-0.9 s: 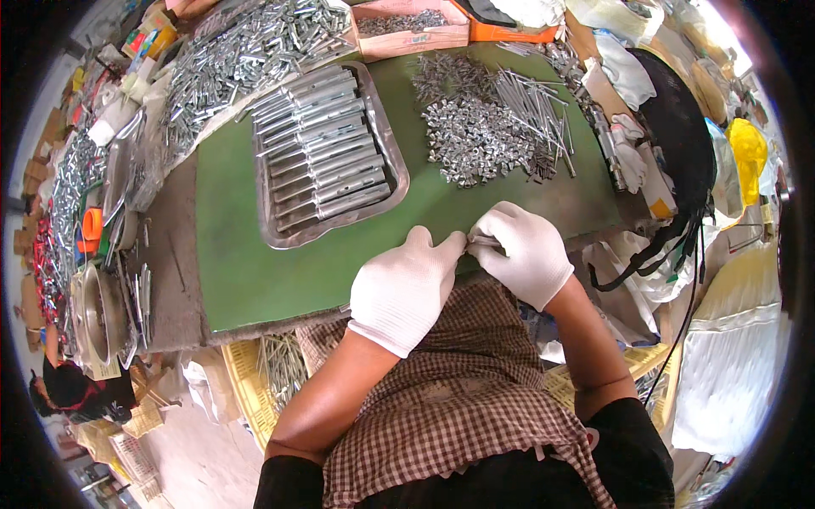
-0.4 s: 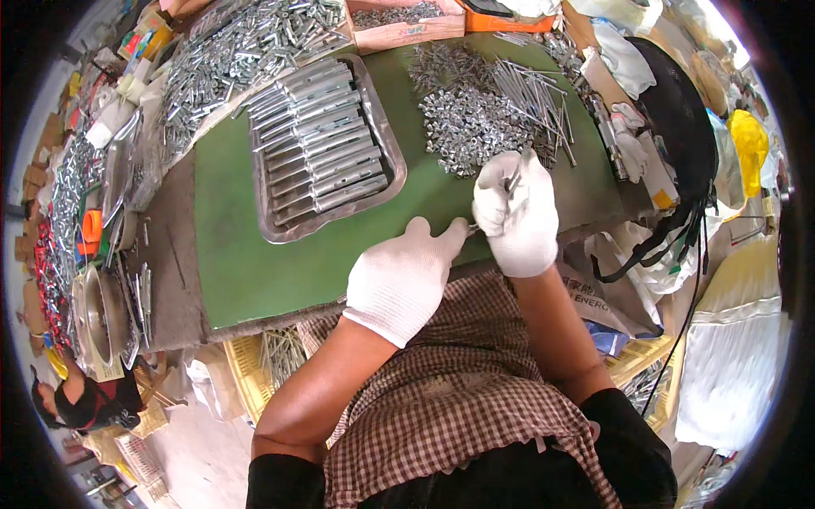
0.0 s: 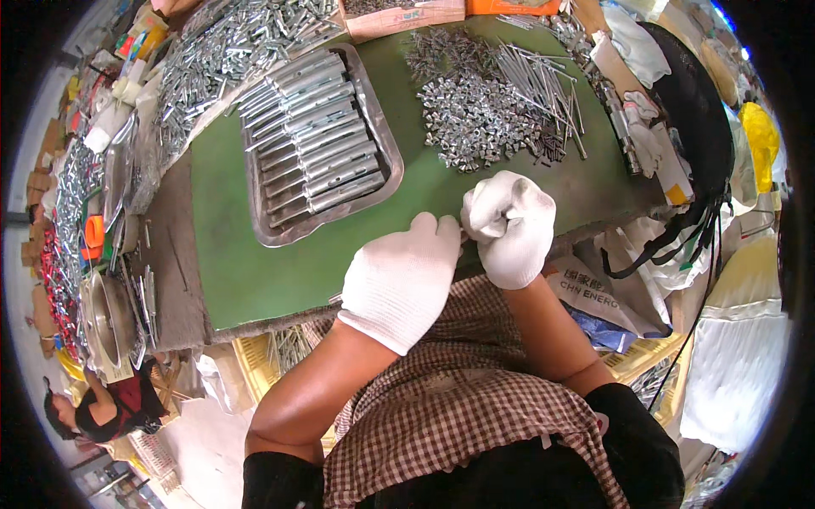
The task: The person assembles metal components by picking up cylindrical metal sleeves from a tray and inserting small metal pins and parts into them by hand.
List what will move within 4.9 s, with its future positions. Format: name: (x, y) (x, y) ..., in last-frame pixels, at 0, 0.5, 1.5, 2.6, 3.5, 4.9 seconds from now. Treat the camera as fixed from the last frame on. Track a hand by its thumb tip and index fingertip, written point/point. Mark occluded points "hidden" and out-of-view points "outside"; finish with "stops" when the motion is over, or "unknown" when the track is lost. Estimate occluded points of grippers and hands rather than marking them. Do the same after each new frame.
metal sleeve with rod: (458, 238) (284, 363) hidden hidden hidden hidden
metal sleeve with rod: hidden hidden (276, 96) (455, 239) (479, 230) (480, 231)
slim metal hand tool: hidden hidden (492, 220) (507, 217) hidden (529, 202)
left hand: (441, 252)/(442, 239) (290, 367)/(275, 351) (281, 118)/(266, 90) (437, 256)/(456, 227) (451, 244)/(464, 224) (456, 248)/(464, 229)
right hand: (526, 172)/(491, 223) (508, 169)/(481, 166) (487, 182)/(459, 179) (479, 228)/(482, 226) (474, 129)/(473, 124) (508, 201)/(511, 197)

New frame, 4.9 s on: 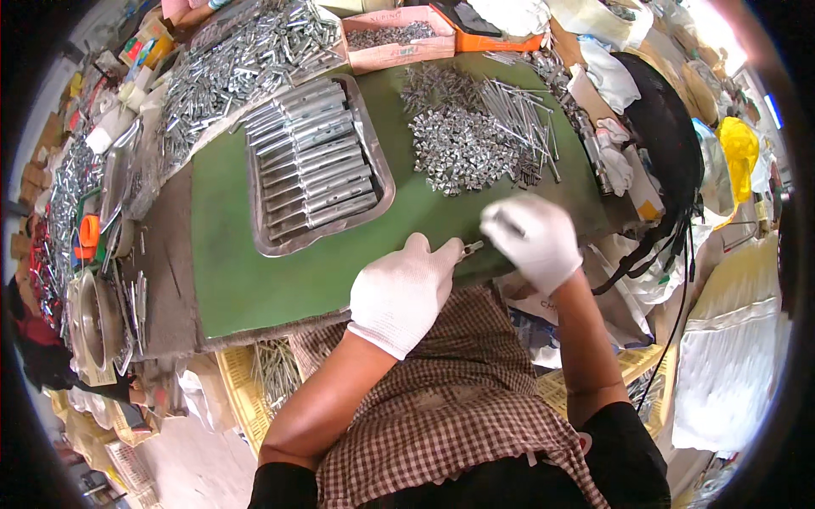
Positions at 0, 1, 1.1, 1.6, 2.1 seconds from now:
slim metal hand tool: (509, 225) (490, 247) (488, 247) (520, 208) (522, 207)
left hand: (443, 268)/(450, 250) (445, 268)/(453, 246) (448, 269)/(458, 243) (446, 271)/(458, 244) (442, 266)/(433, 264)
right hand: (490, 225)/(492, 221) (477, 255)/(480, 246) (480, 254)/(483, 245) (540, 181)/(513, 224) (541, 180)/(518, 227)

